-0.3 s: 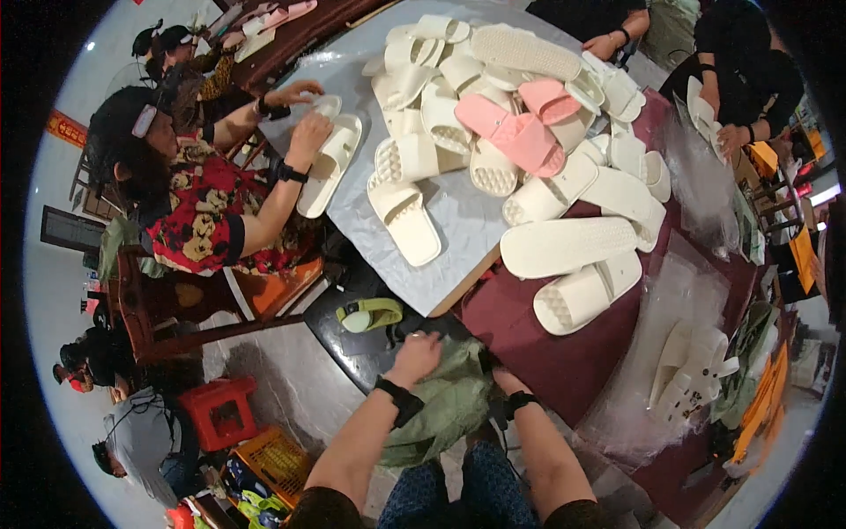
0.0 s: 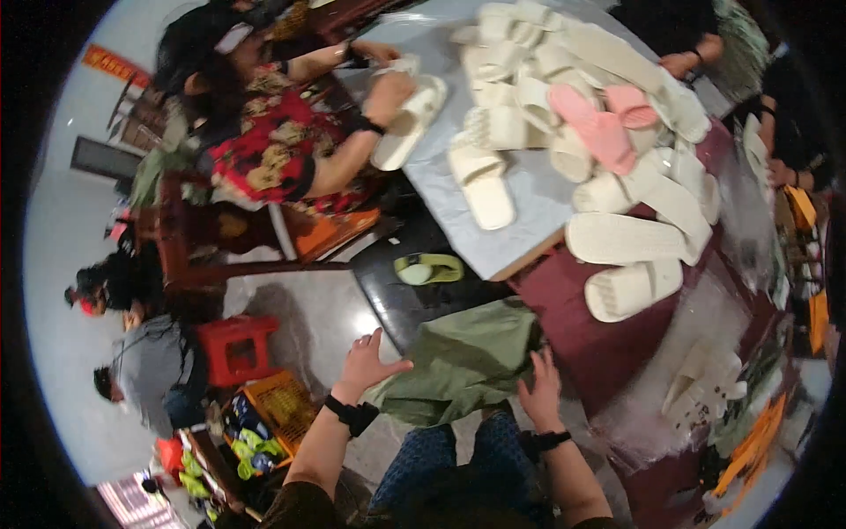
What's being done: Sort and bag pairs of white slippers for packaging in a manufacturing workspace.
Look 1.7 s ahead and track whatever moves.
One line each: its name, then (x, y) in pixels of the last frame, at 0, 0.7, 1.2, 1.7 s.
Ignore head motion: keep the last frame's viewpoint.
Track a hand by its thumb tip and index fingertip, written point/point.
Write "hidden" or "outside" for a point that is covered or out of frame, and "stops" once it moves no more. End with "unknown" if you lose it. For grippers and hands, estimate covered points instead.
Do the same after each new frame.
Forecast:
left hand: (409, 365)/(378, 331) (362, 380)/(356, 370) (393, 393)/(385, 372) (383, 390)/(375, 379)
right hand: (524, 379)/(536, 353) (377, 355)/(389, 356) (518, 400)/(522, 393) (735, 388)/(750, 375)

